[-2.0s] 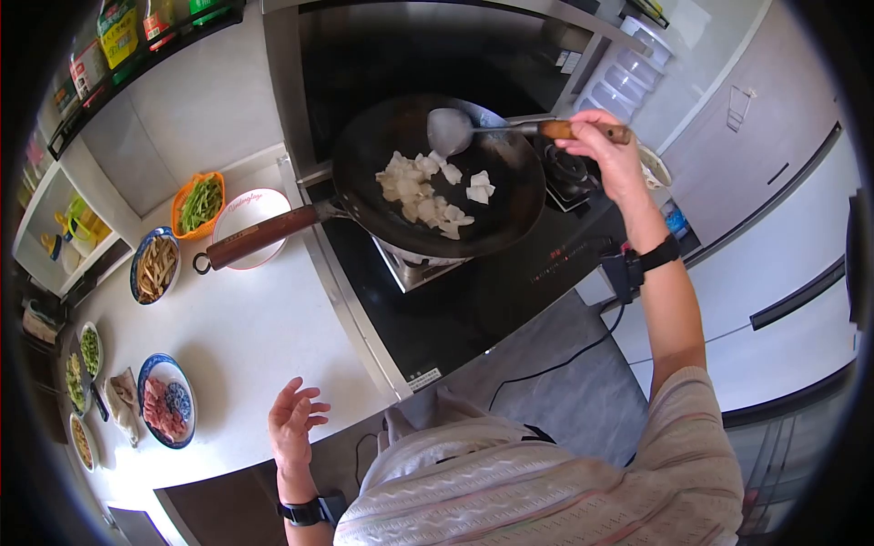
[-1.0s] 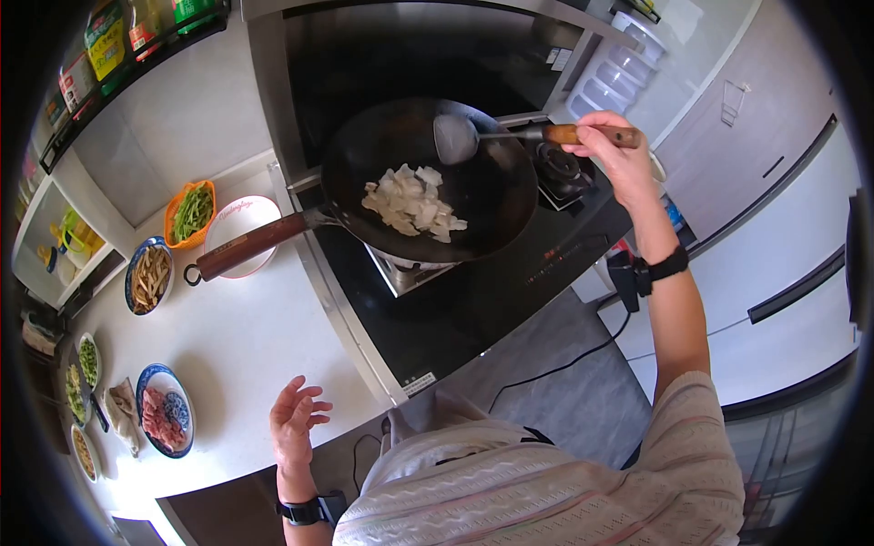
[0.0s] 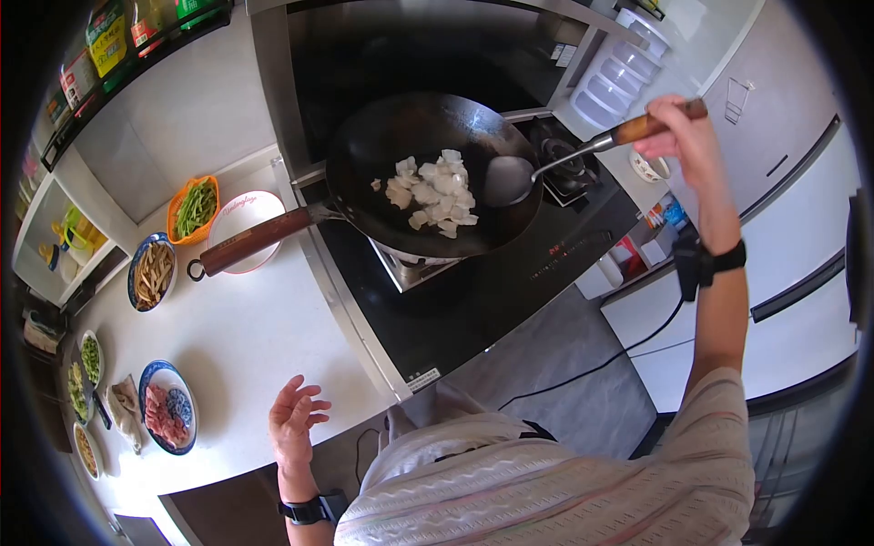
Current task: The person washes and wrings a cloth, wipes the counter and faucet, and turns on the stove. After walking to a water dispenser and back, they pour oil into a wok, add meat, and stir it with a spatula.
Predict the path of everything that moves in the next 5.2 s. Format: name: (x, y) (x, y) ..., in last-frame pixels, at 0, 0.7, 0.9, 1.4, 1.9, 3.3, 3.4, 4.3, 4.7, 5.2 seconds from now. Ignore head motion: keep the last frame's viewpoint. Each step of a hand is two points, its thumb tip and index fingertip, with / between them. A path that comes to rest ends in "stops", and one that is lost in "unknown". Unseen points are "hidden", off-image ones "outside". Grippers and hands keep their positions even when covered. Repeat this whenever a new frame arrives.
metal spatula with wooden handle: (590, 147) (517, 139) (513, 149) (500, 139) (503, 157) (544, 199) (550, 204) (564, 196) (591, 162) (527, 168)
pale fatty pork slices: (434, 192) (403, 190) (404, 204) (420, 192) (431, 203) (430, 198) (427, 199) (441, 204) (451, 199) (443, 211)
right hand: (656, 99)/(647, 104) (582, 113)/(576, 112) (592, 126)/(582, 124) (562, 135)/(558, 128) (578, 137)/(569, 135) (610, 191)/(603, 188) (614, 195)/(606, 192) (631, 183)/(621, 179) (645, 152)/(636, 150) (587, 158)/(579, 156)

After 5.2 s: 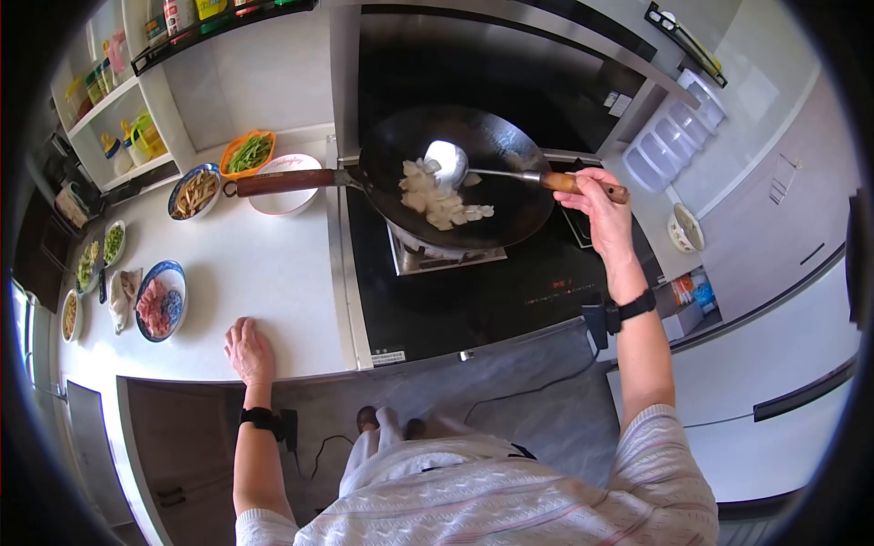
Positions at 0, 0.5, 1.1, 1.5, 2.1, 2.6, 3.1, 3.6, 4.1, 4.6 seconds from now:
metal spatula with wooden handle: (524, 176) (544, 212) (595, 164) (551, 155) (552, 189) (553, 194) (572, 186) (537, 192) (432, 192) (452, 182)
pale fatty pork slices: (440, 197) (443, 197) (459, 194) (437, 195) (437, 200) (441, 199) (444, 196) (436, 198) (404, 207) (409, 211)
right hand: (583, 176)/(577, 175) (609, 214)/(602, 211) (659, 144)/(652, 144) (601, 147)/(595, 147) (619, 186)/(611, 184) (621, 196)/(614, 194) (631, 197)/(627, 193) (602, 203)/(598, 199) (519, 229)/(512, 217) (539, 187)/(536, 178)

